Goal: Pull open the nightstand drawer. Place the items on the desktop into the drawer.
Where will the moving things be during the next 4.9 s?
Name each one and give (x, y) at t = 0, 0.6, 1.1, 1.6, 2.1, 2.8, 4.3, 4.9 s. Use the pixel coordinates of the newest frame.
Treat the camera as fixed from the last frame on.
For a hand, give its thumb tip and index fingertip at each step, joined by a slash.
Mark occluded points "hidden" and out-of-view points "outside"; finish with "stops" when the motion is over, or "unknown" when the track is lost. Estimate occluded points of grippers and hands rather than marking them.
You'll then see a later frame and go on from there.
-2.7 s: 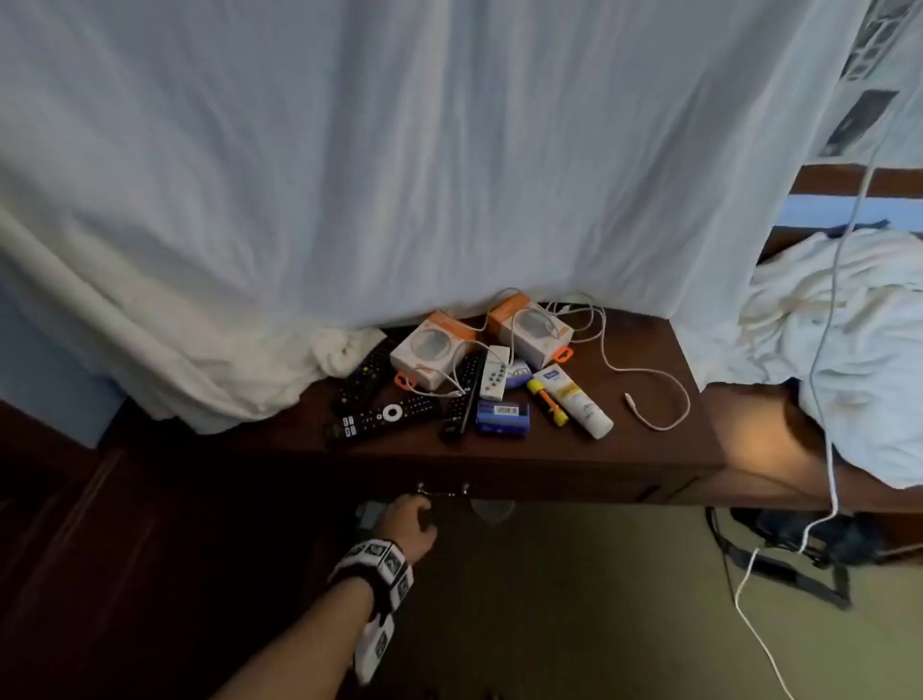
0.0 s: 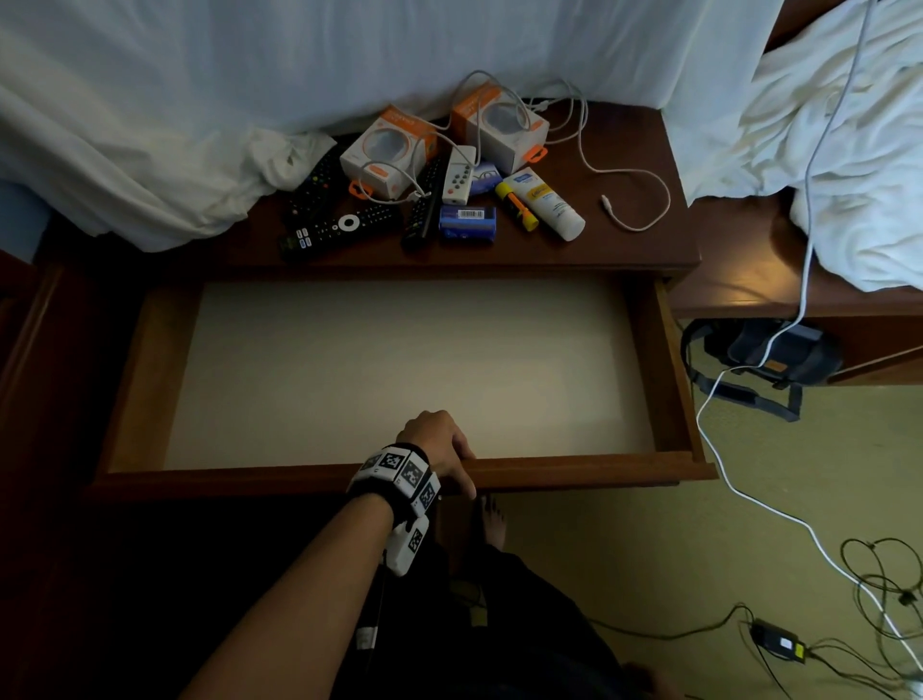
orange and white charger box: (388, 153) (388, 153) (388, 153) (401, 138) (397, 151) (385, 111) (555, 397) (561, 427)
orange and white charger box: (499, 127) (499, 127) (499, 127) (499, 127) (500, 120) (522, 94) (635, 379) (635, 423)

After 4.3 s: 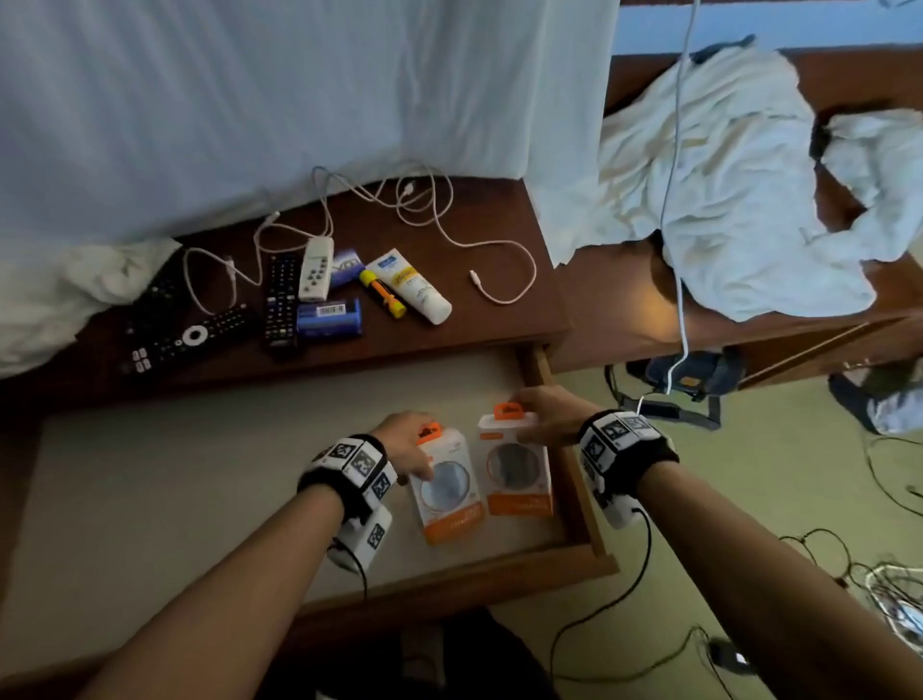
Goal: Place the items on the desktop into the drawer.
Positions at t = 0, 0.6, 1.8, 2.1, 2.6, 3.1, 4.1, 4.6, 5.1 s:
orange and white charger box: (447, 486) (462, 515) (482, 510) (469, 515) stops
orange and white charger box: (515, 466) (529, 507) (530, 504) (517, 488) stops
blue Lux soap box: (329, 319) (329, 319) (329, 319) (329, 319) (329, 319) (338, 317) (366, 353) (395, 485) (413, 546)
blue Lux soap box: (345, 267) (345, 267) (345, 267) (345, 267) (345, 267) (341, 267) (396, 293) (447, 427) (456, 442)
left hand: (432, 477)/(439, 432) (444, 501)/(455, 463) (470, 480)/(463, 448) (462, 449)/(445, 420) (327, 315)/(330, 301) (321, 329)/(329, 302) (361, 363)/(358, 342) (394, 462)/(388, 493) (407, 549)/(403, 529)
right hand: (514, 434)/(520, 421) (522, 481)/(509, 443) (529, 477)/(520, 454) (500, 450)/(499, 432) (364, 279)/(366, 288) (355, 263)/(342, 250) (420, 273)/(406, 280) (458, 408)/(457, 428) (463, 435)/(465, 441)

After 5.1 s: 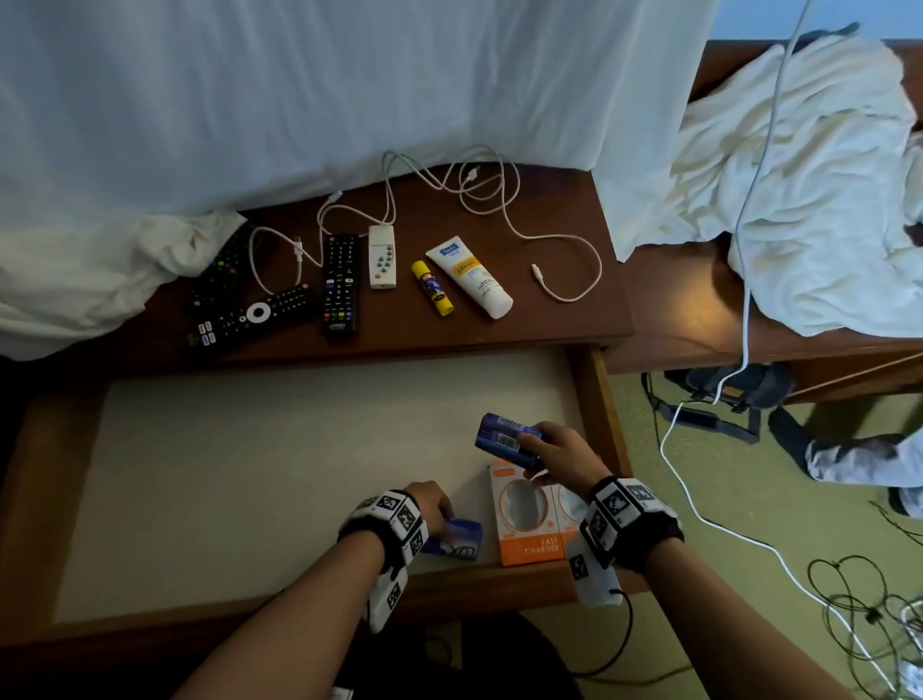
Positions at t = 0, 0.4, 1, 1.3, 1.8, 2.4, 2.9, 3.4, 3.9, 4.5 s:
blue Lux soap box: (456, 538) (451, 537) (428, 539) (440, 540) (437, 538) (438, 543) (436, 540) (466, 547) stops
blue Lux soap box: (509, 440) (494, 443) (474, 445) (468, 441) (456, 454) (453, 454) (441, 476) (461, 499) (461, 509) (464, 509)
left hand: (452, 542)/(446, 521) (448, 540)/(442, 525) (428, 529)/(436, 506) (425, 529)/(447, 504) (422, 539)/(417, 523) (411, 549)/(404, 529) (407, 548)/(393, 528) (432, 537)/(423, 518) (433, 542)/(425, 532) (430, 331)/(420, 349)
right hand: (518, 435)/(518, 440) (505, 437)/(505, 426) (476, 443)/(474, 426) (483, 439)/(468, 430) (465, 462)/(457, 429) (451, 457)/(457, 416) (446, 459)/(454, 437) (477, 483)/(466, 478) (478, 494)/(466, 489) (466, 312)/(463, 315)

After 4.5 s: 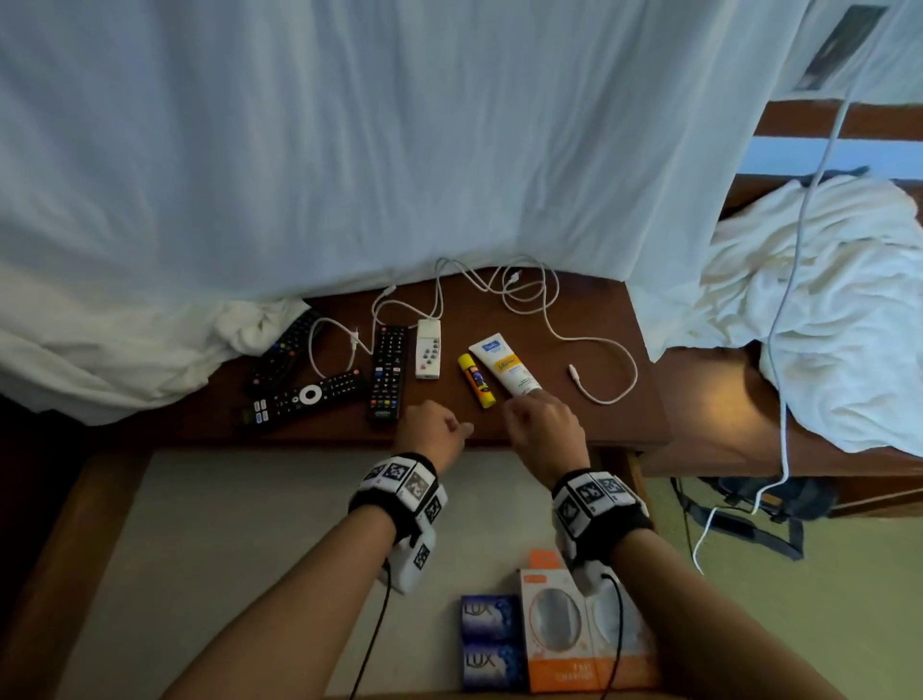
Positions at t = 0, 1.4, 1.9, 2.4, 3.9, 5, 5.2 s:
yellow glue stick: (476, 381) (460, 527) (464, 546) (478, 553) (449, 573) stops
white and yellow cream tube: (508, 368) (503, 509) (491, 525) (499, 533) hidden (450, 540) (450, 540)
black remote with white ring: (303, 398) (303, 398) (303, 398) (303, 398) (306, 397) (356, 504) (377, 547)
long black remote: (387, 372) (387, 372) (387, 372) (387, 372) (387, 372) (434, 492) (454, 519)
left hand: (470, 426)/(459, 443) (467, 555)/(458, 551) (477, 571)/(456, 572) (478, 577)/(471, 576) (322, 420)/(321, 401) (363, 529)/(354, 500) (374, 585)/(369, 555)
right hand: (509, 412)/(505, 414) (487, 547)/(512, 533) (478, 559)/(512, 544) (494, 546)/(516, 550) (391, 412)/(392, 402) (427, 491)/(429, 500) (449, 514)/(448, 519)

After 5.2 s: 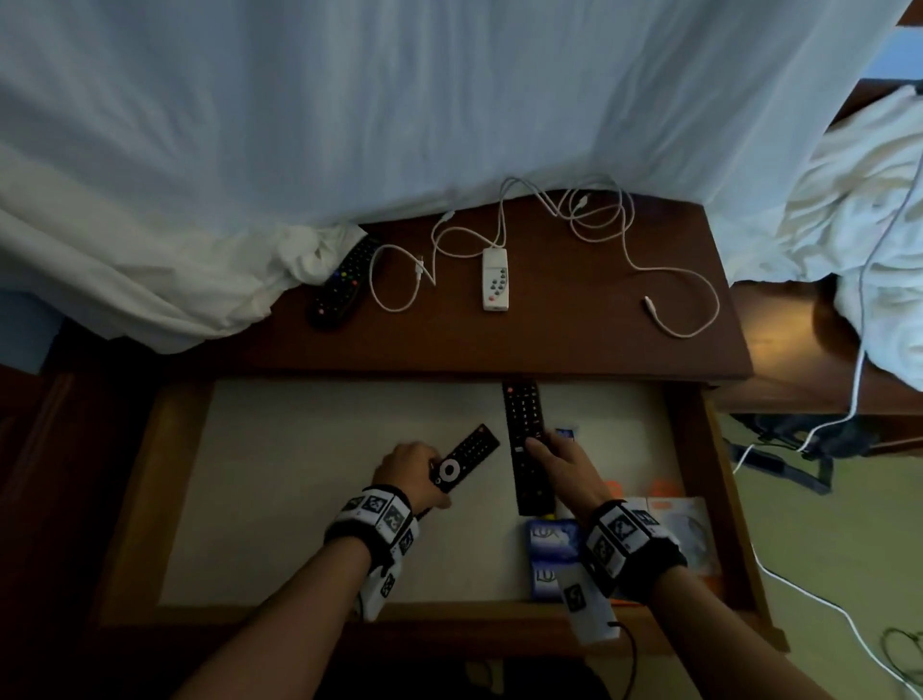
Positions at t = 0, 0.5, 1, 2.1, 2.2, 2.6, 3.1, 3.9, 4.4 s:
black remote with white ring: (446, 473) (472, 559) (471, 587) stops
long black remote: (528, 447) (542, 461) (519, 481) (468, 549) stops
rounded black remote with colored buttons: (343, 283) (343, 283) (343, 283) (343, 283) (343, 283) (343, 283) (343, 283) (349, 284) (302, 258)
small white remote: (495, 279) (495, 279) (495, 279) (495, 279) (495, 279) (495, 279) (495, 279) (493, 302) (513, 313)
left hand: (451, 507)/(442, 480) (452, 589)/(452, 551) (452, 573)/(455, 552) (392, 564)/(386, 564) (392, 563)/(386, 563) (389, 562)/(383, 565) (360, 348)/(356, 359) (354, 320)/(320, 309) (286, 273)/(258, 255)
right hand: (524, 443)/(520, 448) (540, 456)/(572, 403) (527, 477)/(539, 446) (508, 524)/(488, 521) (508, 523)/(488, 522) (508, 527)/(486, 512) (457, 357)/(453, 349) (498, 325)/(512, 301) (520, 329)/(523, 319)

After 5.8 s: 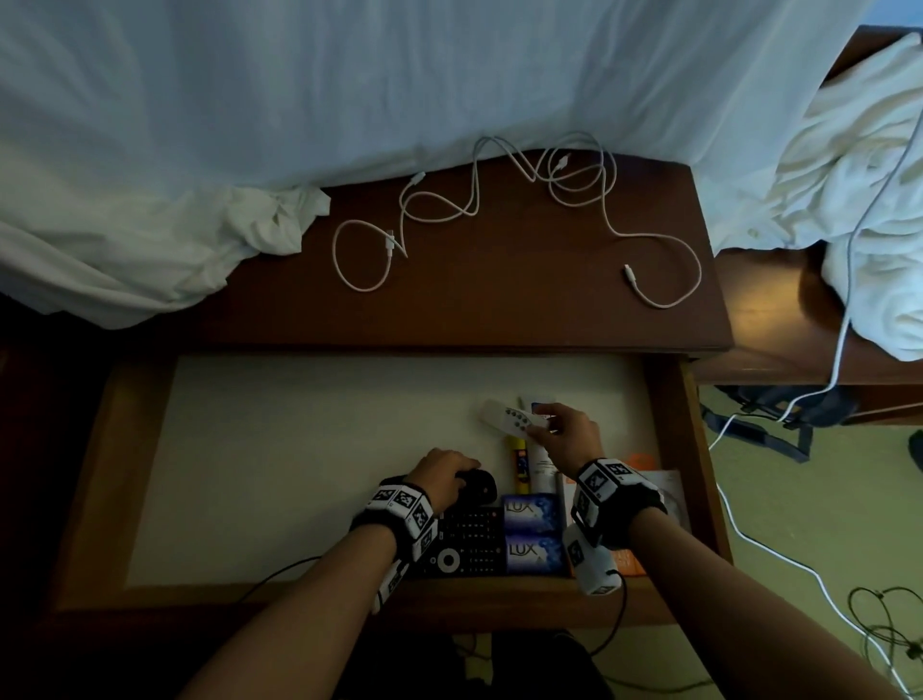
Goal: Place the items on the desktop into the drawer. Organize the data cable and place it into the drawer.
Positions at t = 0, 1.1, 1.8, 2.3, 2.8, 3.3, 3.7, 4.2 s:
rounded black remote with colored buttons: (464, 488) (437, 490) (440, 488) (449, 491) hidden hidden hidden hidden
small white remote: (513, 421) (450, 449) (446, 454) (448, 452) (448, 452) hidden hidden hidden
white data cable: (601, 166) (601, 166) (601, 166) (601, 166) (601, 166) (616, 154) outside outside
left hand: (458, 479)/(474, 462) (408, 493)/(403, 485) (411, 490)/(396, 475) (449, 321)/(442, 325) (513, 209)/(511, 171) (506, 218)/(516, 199) (584, 26)/outside outside
right hand: (529, 425)/(533, 411) (476, 453)/(463, 435) (479, 453)/(457, 428) (549, 323)/(529, 324) (598, 249)/(599, 236) (634, 186)/(617, 174) outside outside

